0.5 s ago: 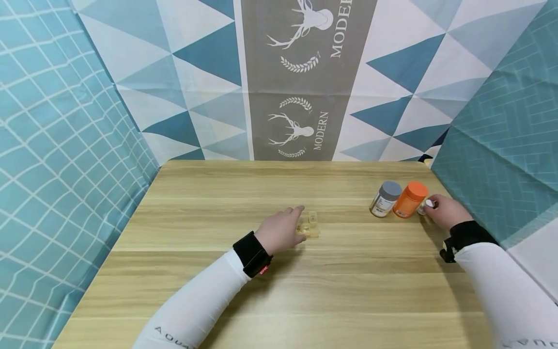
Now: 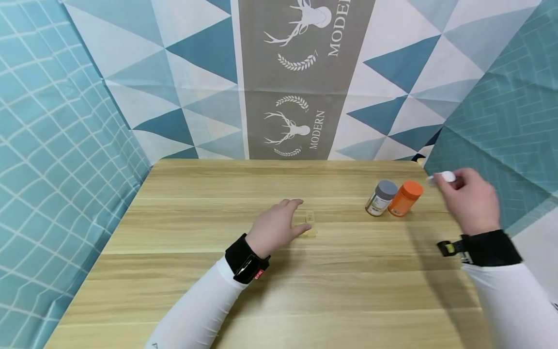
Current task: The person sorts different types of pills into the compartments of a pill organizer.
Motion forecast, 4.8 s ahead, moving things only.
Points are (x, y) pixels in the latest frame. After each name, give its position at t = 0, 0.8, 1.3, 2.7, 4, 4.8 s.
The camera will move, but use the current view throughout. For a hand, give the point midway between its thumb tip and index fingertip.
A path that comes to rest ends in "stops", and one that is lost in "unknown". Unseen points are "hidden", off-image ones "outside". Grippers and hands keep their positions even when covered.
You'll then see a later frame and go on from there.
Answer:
small white pill bottle: (438, 180) (311, 213) (308, 214) (308, 219) (307, 219) (306, 212)
small white bottle cap: (448, 176) (314, 206) (311, 208) (313, 215) (326, 221) hidden
left hand: (302, 215) (310, 218) (308, 221) (306, 226) (306, 223) (304, 217)
right hand: (441, 181) (307, 213) (303, 215) (302, 219) (323, 227) (301, 213)

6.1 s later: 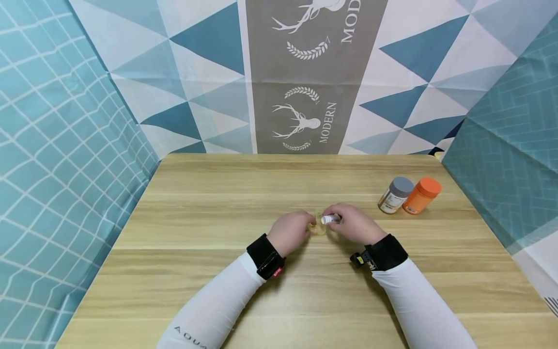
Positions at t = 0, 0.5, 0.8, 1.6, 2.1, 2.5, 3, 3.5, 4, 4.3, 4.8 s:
small white pill bottle: (330, 219) (330, 221) (330, 222) (327, 224) (328, 222) (330, 222) (328, 212) (321, 209) stops
left hand: (308, 230) (307, 230) (307, 230) (307, 230) (307, 229) (306, 229) (317, 218) (320, 213) stops
right hand: (321, 223) (318, 223) (318, 224) (317, 226) (318, 225) (319, 224) (319, 213) (316, 209) (332, 201) (333, 217) (334, 220)

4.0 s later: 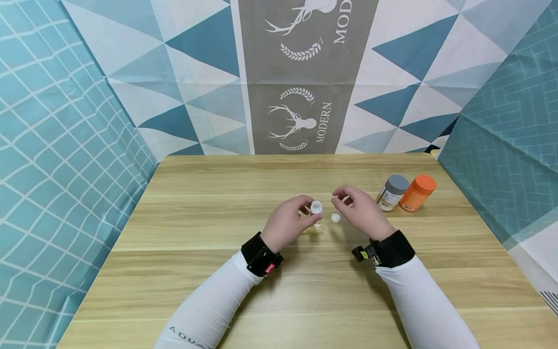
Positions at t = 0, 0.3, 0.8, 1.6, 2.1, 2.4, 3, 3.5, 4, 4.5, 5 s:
small white bottle cap: (336, 217) (336, 217) (337, 216) (327, 196) (318, 204) (318, 206) stops
right hand: (327, 199) (329, 216) (331, 219) (321, 197) (312, 209) (309, 211) (311, 207) (315, 215) stops

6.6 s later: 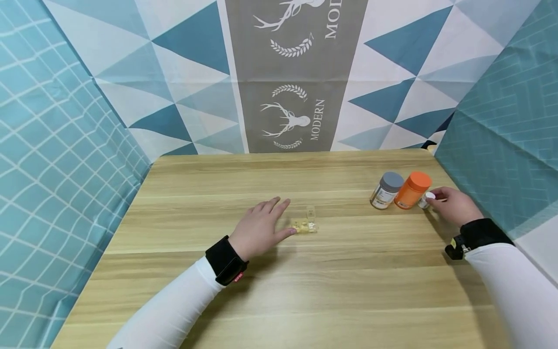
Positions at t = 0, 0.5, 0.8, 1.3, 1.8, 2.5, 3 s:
left hand: (288, 216) (292, 222) (297, 227) stops
right hand: (427, 197) (436, 203) (387, 219) (319, 213) (306, 213) (306, 229) (304, 228)

